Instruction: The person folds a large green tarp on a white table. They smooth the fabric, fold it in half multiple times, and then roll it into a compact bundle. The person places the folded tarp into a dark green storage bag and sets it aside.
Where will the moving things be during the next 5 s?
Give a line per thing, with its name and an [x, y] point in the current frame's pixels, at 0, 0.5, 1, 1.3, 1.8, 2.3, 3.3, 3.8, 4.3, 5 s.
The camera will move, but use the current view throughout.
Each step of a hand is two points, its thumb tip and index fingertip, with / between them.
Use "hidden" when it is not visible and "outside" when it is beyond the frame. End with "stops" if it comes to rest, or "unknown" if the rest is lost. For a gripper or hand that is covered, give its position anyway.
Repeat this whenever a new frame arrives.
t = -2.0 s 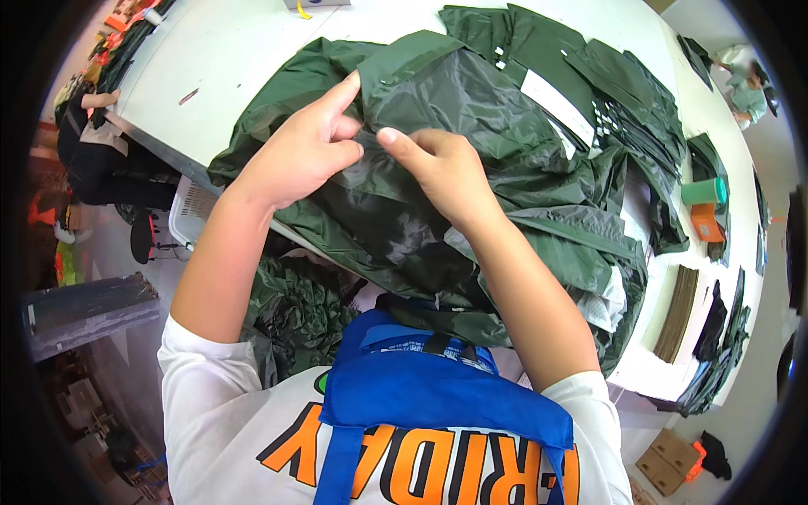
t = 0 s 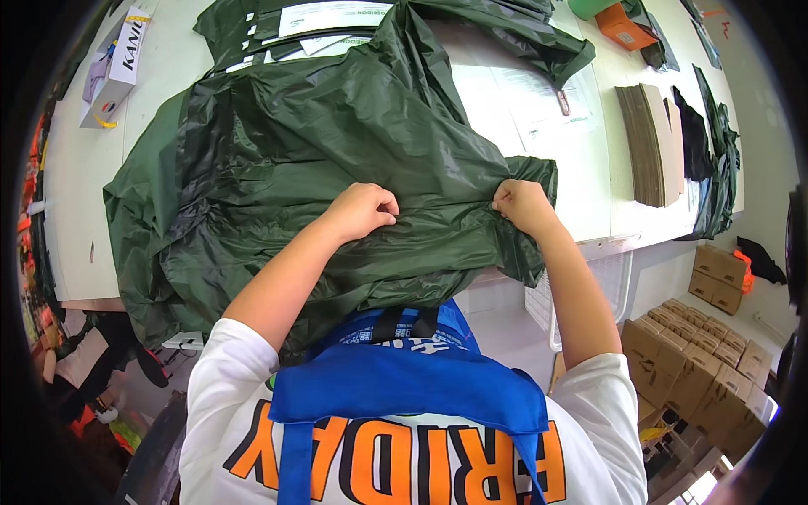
large dark green tarp-like raincoat: [322, 196] [328, 190] [334, 201] [319, 199] [305, 203] [303, 204] [228, 243] [212, 247] [229, 237] [201, 255]
left hand: [395, 220]/[393, 213] [404, 214]/[395, 208] [311, 224]/[309, 217] [277, 212]/[276, 206] [275, 216]/[274, 208] [280, 213]/[275, 208] [205, 287]/[202, 283] [185, 225]/[211, 201] [239, 250]/[208, 241] [186, 282]/[178, 264]
right hand: [500, 205]/[504, 203] [509, 201]/[512, 199] [572, 172]/[576, 170] [398, 200]/[399, 178] [378, 200]/[387, 196] [381, 202]/[390, 196] [286, 230]/[270, 210] [245, 317]/[241, 316] [256, 321]/[253, 320] [238, 307]/[223, 303]

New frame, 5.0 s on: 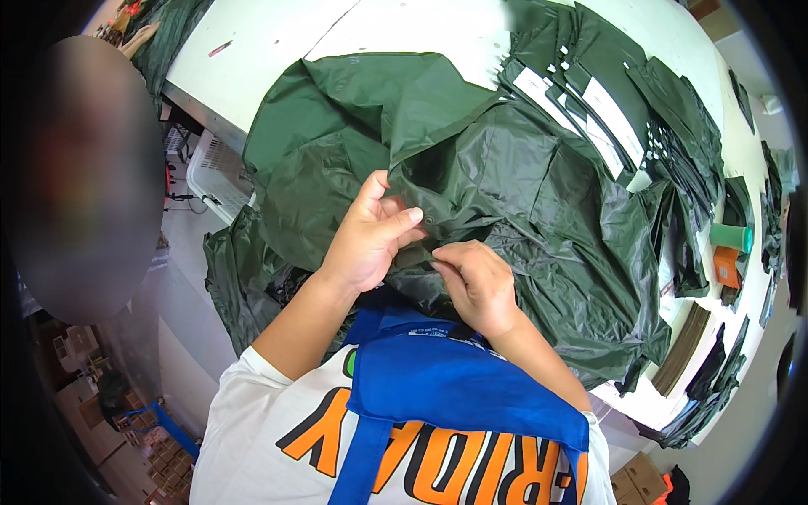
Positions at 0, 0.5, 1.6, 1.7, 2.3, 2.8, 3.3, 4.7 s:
large dark green tarp-like raincoat: [454, 202] [443, 197] [498, 224] [495, 224] [474, 205] [464, 201] [465, 203] [460, 208]
small thread snips: hidden hidden [672, 289] [682, 289] [505, 263] [500, 265] [500, 275] [490, 285]
left hand: [411, 205]/[408, 178] [447, 224]/[483, 186] [459, 250]/[486, 195] [462, 252]/[485, 193] [476, 256]/[486, 180] [470, 258]/[481, 182] [470, 255]/[477, 188] [463, 265]/[442, 263]
right hand: [437, 270]/[441, 259] [453, 292]/[454, 283] [670, 292]/[667, 295] [672, 298]/[670, 297] [502, 279]/[517, 255] [499, 281]/[513, 259] [501, 289]/[510, 271] [479, 278]/[483, 270]

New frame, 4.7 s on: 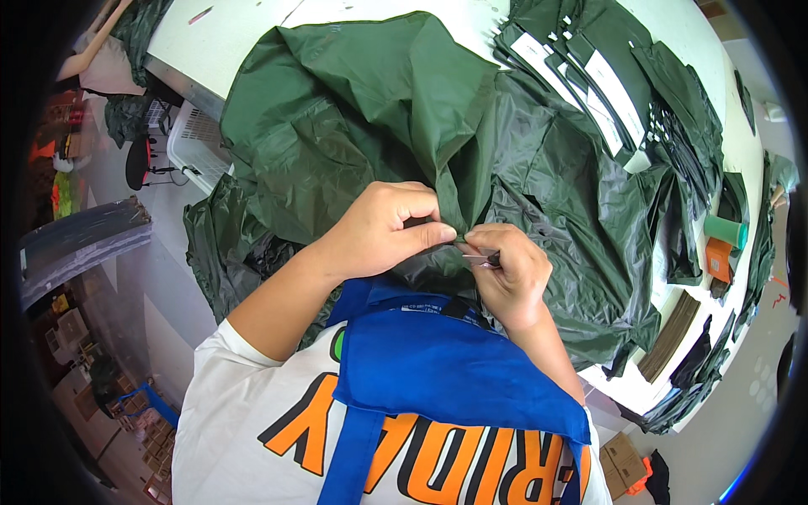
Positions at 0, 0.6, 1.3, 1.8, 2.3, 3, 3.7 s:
large dark green tarp-like raincoat: [448, 170] [405, 158] [404, 153] [384, 148] [372, 124] [441, 166] [494, 157]
small thread snips: [481, 259] [550, 242] [577, 253] [615, 148] outside hidden hidden
left hand: [449, 234]/[425, 232] [287, 108]/[261, 90] [321, 50]/[316, 44] [334, 45]/[329, 36] [257, 110]/[254, 104] [218, 185]/[227, 179] [212, 199]/[219, 175]
right hand: [467, 250]/[472, 240] [522, 241]/[530, 235] [584, 229]/[580, 222] [450, 87]/[433, 54] outside [730, 59]/[724, 52] unknown

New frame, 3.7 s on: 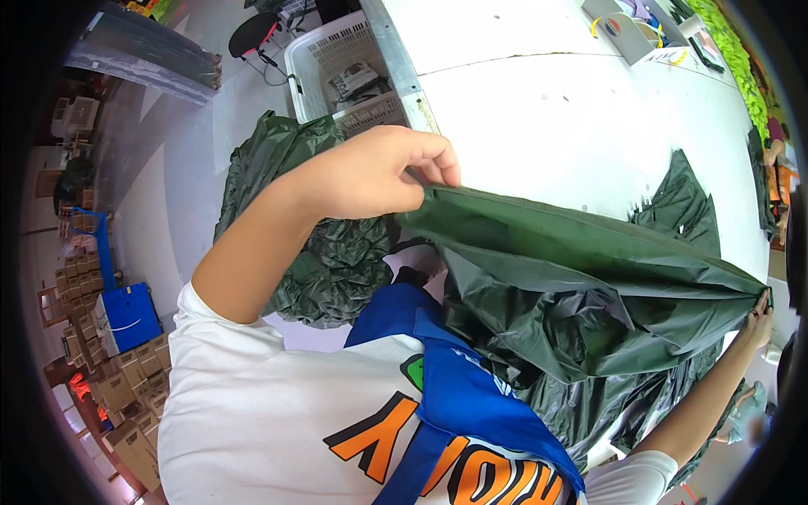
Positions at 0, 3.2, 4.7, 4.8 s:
large dark green tarp-like raincoat: [581, 297] [702, 298] [616, 264] [593, 268]

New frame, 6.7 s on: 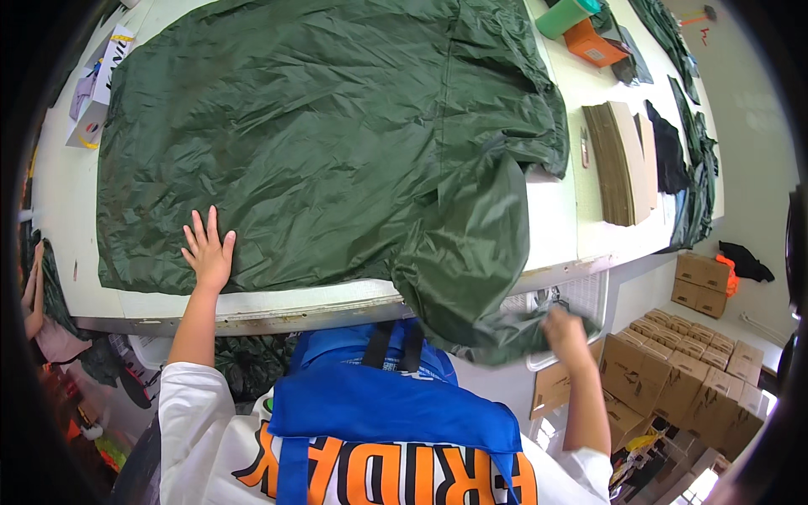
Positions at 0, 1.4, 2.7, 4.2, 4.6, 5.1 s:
large dark green tarp-like raincoat: [335, 158] [355, 159] [317, 168] [154, 208] [147, 217] [182, 202]
right hand: [539, 327]/[541, 326] [529, 229]/[537, 232] [355, 312]/[334, 280] [186, 240]/[197, 235] [198, 300]/[188, 279] [233, 263]/[220, 236]

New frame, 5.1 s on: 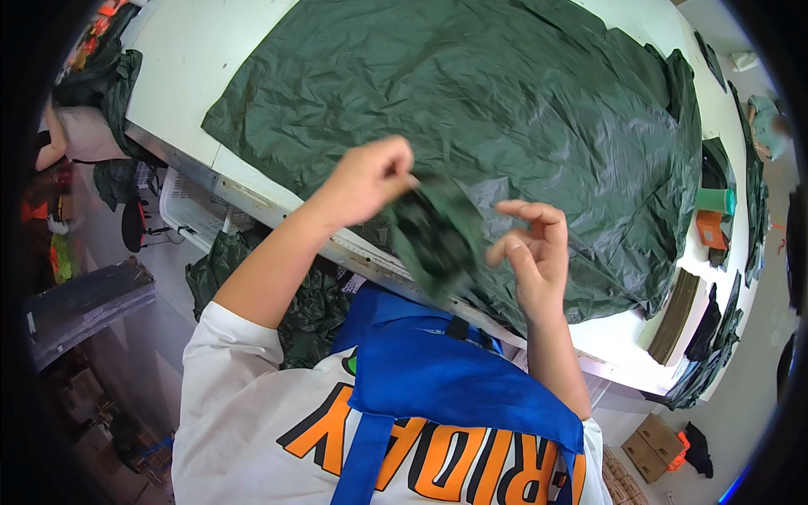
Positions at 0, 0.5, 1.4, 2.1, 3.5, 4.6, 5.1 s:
large dark green tarp-like raincoat: [467, 145] [468, 148] [473, 142] [464, 177] [470, 183] [518, 204] [538, 212]
left hand: [410, 194]/[399, 184] [335, 144]/[328, 152] [329, 147]/[324, 132] [232, 196]/[223, 186] [435, 192]/[433, 150] [277, 150]/[275, 124] [285, 144]/[283, 117]
right hand: [507, 246]/[516, 219] [525, 281]/[548, 261] [532, 290]/[554, 267] [565, 360]/[565, 347] [623, 295]/[629, 293] [635, 306]/[631, 312] [665, 300]/[670, 300]

